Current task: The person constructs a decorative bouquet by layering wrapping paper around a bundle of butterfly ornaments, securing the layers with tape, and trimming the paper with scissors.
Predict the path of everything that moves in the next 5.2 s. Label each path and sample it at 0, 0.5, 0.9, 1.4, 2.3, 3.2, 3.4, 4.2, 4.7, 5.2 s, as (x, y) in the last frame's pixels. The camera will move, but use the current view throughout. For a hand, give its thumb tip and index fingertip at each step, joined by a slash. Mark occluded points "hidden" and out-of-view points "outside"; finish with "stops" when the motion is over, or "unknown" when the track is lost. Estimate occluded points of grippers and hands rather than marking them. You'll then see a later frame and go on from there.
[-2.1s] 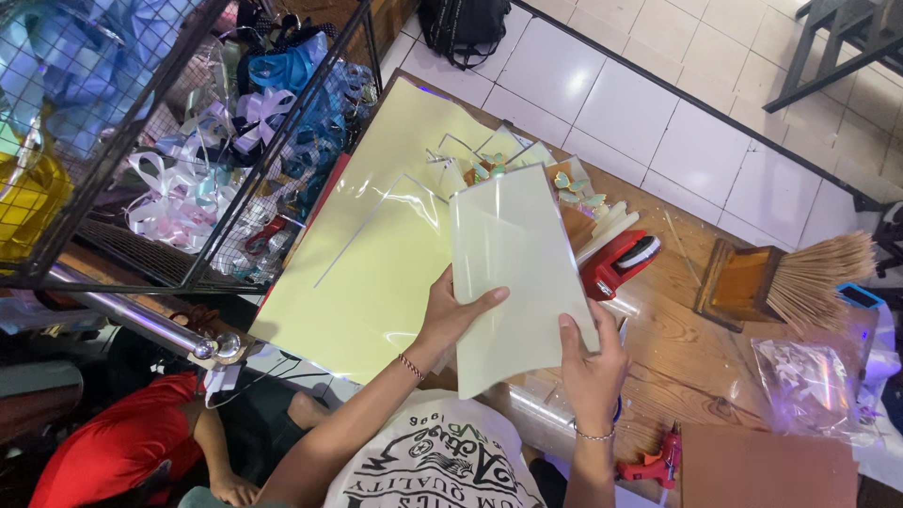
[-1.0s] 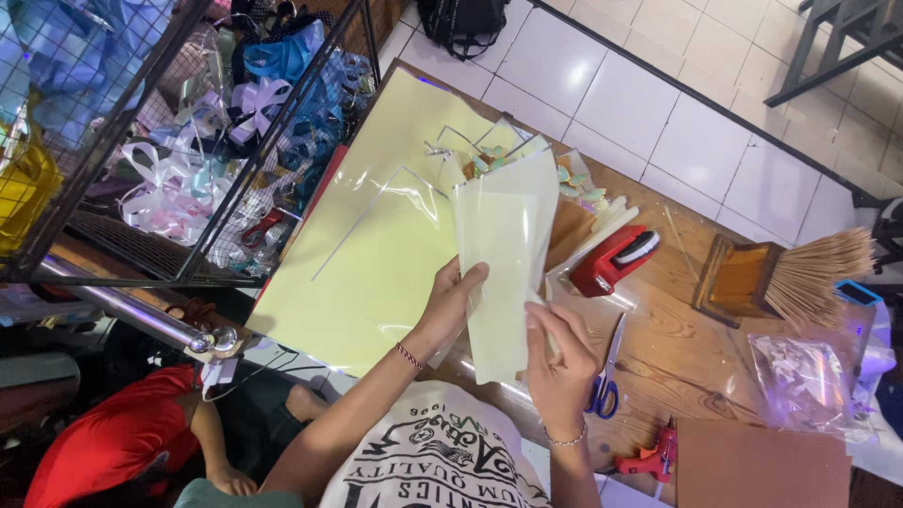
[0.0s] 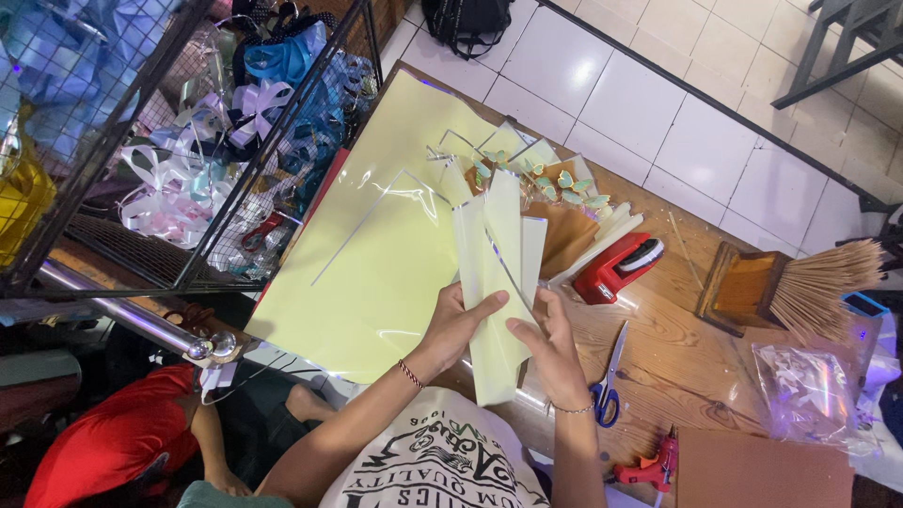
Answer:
cream wrapping sheet with silver edge: (497, 282) (473, 289) (460, 278) (438, 258) (469, 257) (465, 258) (464, 259) (475, 226) (494, 221) (488, 233)
butterfly bouquet in brown and cream paper: (562, 223) (562, 223) (556, 212) (552, 228) (548, 214) (545, 201) (545, 202) (582, 179) (671, 198) (654, 235)
left hand: (509, 292)/(506, 289) (490, 291)/(476, 297) (469, 278)/(464, 288) (436, 251)/(436, 262) (479, 264)/(483, 270) (477, 279)/(466, 270) (469, 270)/(472, 268) (514, 286)/(506, 279) (542, 276)/(528, 270) (563, 298)/(538, 245)
right hand: (513, 315)/(536, 290) (486, 314)/(506, 277) (491, 308)/(515, 275) (539, 284)/(547, 276) (496, 290)/(519, 294) (497, 286)/(523, 293) (498, 286)/(524, 292) (511, 293)/(550, 274) (530, 279)/(551, 259) (541, 298)/(570, 271)

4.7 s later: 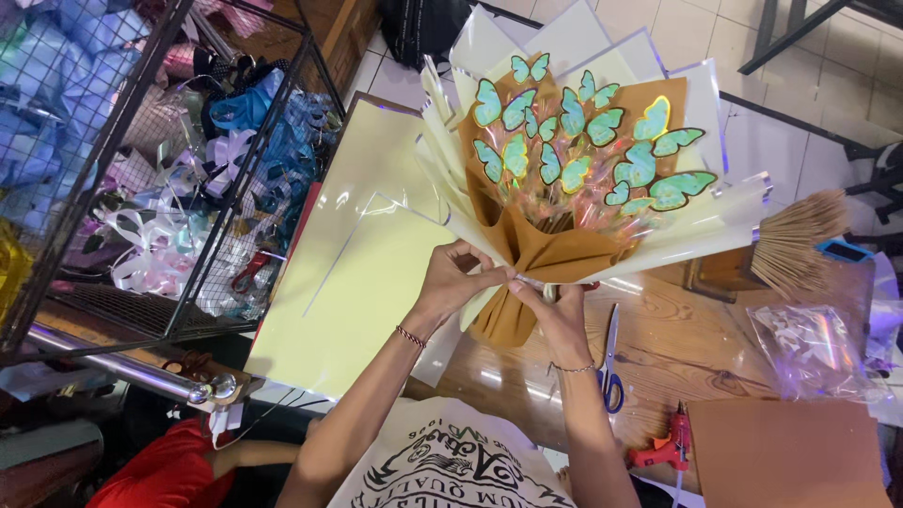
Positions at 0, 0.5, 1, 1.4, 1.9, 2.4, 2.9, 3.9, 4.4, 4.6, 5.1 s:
cream wrapping sheet with silver edge: (454, 233) (450, 245) (435, 260) (398, 287) (409, 275) (394, 278) (420, 281) (415, 283) (422, 289) (424, 292) (411, 291)
butterfly bouquet in brown and cream paper: (564, 190) (554, 202) (543, 211) (517, 221) (471, 206) (490, 217) (514, 233) (474, 231) (477, 232) (483, 230) (491, 238)
left hand: (509, 278)/(495, 274) (529, 296)/(501, 249) (546, 317)/(525, 291) (543, 338)/(527, 304) (528, 284)/(510, 281) (450, 255)/(445, 244) (516, 347)/(495, 306) (514, 298)/(518, 309) (523, 304)/(520, 318) (532, 302)/(528, 317) (518, 336)/(499, 302)
right hand: (497, 283)/(517, 260) (511, 299)/(536, 269) (512, 310)/(540, 267) (512, 328)/(531, 281) (554, 317)/(617, 282) (433, 286)/(442, 289) (555, 341)/(563, 325) (486, 328)/(495, 315) (496, 327)/(495, 319) (497, 327)/(495, 319) (508, 332)/(529, 292)

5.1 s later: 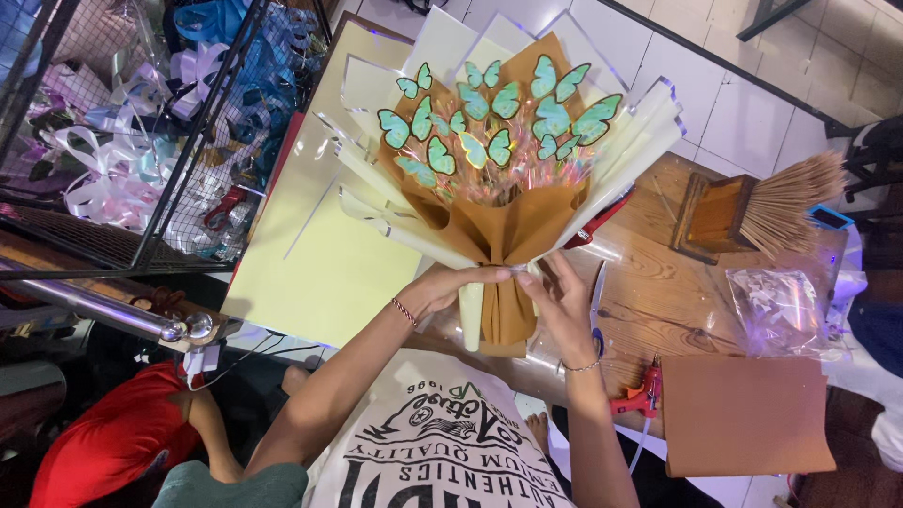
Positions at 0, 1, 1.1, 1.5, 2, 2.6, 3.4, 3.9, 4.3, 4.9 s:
cream wrapping sheet with silver edge: (409, 233) (413, 248) (419, 251) (436, 258) (370, 262) (320, 275) (285, 225) (493, 288) (464, 234) (421, 155)
butterfly bouquet in brown and cream paper: (497, 181) (483, 191) (487, 193) (511, 201) (489, 219) (440, 221) (411, 157) (562, 253) (566, 183) (534, 137)
strip of clear tape: hidden hidden hidden hidden hidden (584, 231) hidden hidden hidden (526, 301)
left hand: (522, 282)/(498, 251) (515, 287)/(496, 263) (522, 285)/(499, 263) (532, 282)/(517, 274) (516, 325)/(532, 277) (458, 326)/(484, 303) (432, 268)/(474, 238) (501, 204)/(532, 196) (481, 134)/(502, 108) (540, 252)/(506, 181)
right hand: (511, 279)/(531, 240) (580, 246)/(581, 246) (562, 273)/(560, 265) (545, 281)/(566, 276) (596, 272)/(619, 254) (575, 236)/(576, 232) (793, 213)/(785, 219) outside (487, 336)/(482, 356) (556, 362)/(551, 376)

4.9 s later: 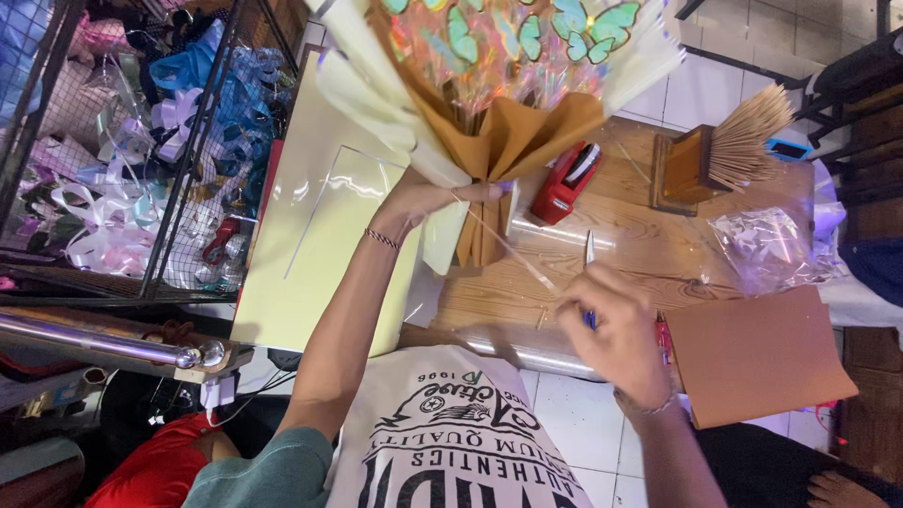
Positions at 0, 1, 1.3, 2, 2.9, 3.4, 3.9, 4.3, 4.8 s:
cream wrapping sheet with silver edge: (395, 141) (402, 218) (413, 220) (422, 231) (433, 233) (350, 275) (372, 279) (372, 278) (361, 262)
butterfly bouquet in brown and cream paper: (494, 106) (497, 161) (507, 170) (483, 183) (499, 174) (477, 223) (439, 206) (435, 200) (416, 180)
strip of clear tape: (515, 254) (548, 238) (501, 263) (502, 248) hidden hidden hidden hidden hidden
left hand: (518, 206)/(477, 156) (484, 255)/(494, 241) (481, 261)/(516, 266) (498, 252)/(485, 235) (524, 237)/(516, 242) (484, 317)/(499, 309) (462, 293)/(485, 268) (450, 280)/(484, 266) (437, 263)/(470, 247)
right hand: (554, 305)/(551, 318) (583, 227)/(586, 244) (545, 245)/(549, 254) (567, 201)/(573, 199) (534, 244)/(559, 240) (590, 226)/(613, 206) (560, 209)/(555, 203) (558, 212)/(554, 208) (731, 178)/(722, 181)

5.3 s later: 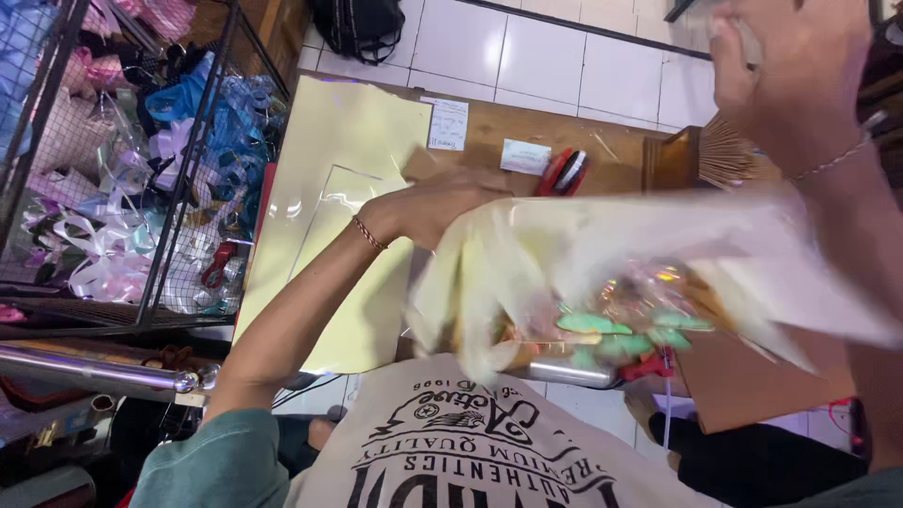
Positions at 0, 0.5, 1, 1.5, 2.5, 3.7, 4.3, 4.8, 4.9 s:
cream wrapping sheet with silver edge: (473, 282) (454, 211) (437, 143) (410, 217) (397, 249) (389, 211) (401, 208) (396, 255) (397, 250)
butterfly bouquet in brown and cream paper: (586, 268) (543, 145) (494, 111) (511, 151) (473, 185) (447, 183) (448, 170) (462, 189) (477, 182)
strip of clear tape: hidden hidden (482, 275) (556, 246) (491, 270) hidden hidden hidden hidden
left hand: (480, 242)/(504, 213) (458, 121)/(469, 95) (488, 209)/(451, 157) (514, 261)/(510, 231) (492, 276)/(488, 261) (468, 242)/(446, 253) (471, 227)/(439, 238) (470, 276)/(448, 284) (481, 267)/(455, 281)

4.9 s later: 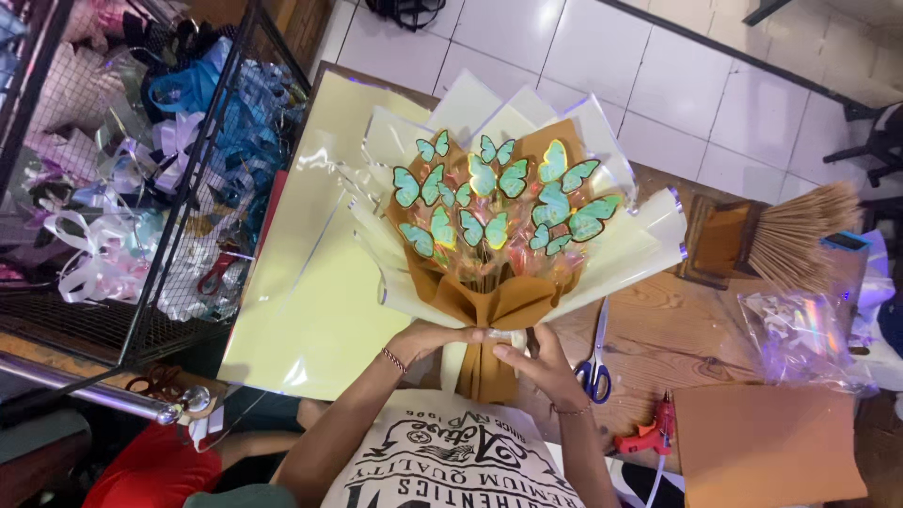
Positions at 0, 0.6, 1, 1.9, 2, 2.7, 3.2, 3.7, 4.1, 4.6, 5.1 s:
cream wrapping sheet with silver edge: (406, 289) (437, 255) (441, 259) (473, 231) (472, 231) (428, 183) stops
butterfly bouquet in brown and cream paper: (505, 240) (566, 224) (581, 223) (523, 223) (521, 223) (524, 235) stops
cream wrapping sheet with silver edge: (346, 303) (346, 303) (346, 303) (346, 303) (346, 303) (376, 297) (404, 288) (409, 279) (503, 275) (490, 290) (496, 282)
left hand: (493, 326)/(463, 319) (417, 243)/(386, 218) (397, 244)/(382, 240) (313, 326)/(278, 315) (311, 326)/(275, 313) (320, 312)/(295, 291) (359, 308)/(354, 309) (342, 285)/(362, 274) (438, 269)/(447, 253) (470, 251)/(478, 248) (473, 251)/(485, 247)
right hand: (496, 353)/(507, 304) (542, 327)/(558, 285) (546, 329)/(569, 290) (522, 283)/(530, 266) (516, 286)/(534, 273) (360, 361)/(365, 315) (341, 376)/(362, 302) (414, 348)/(462, 311) (562, 343)/(608, 313) (528, 350)/(540, 330) (520, 342)/(552, 318)

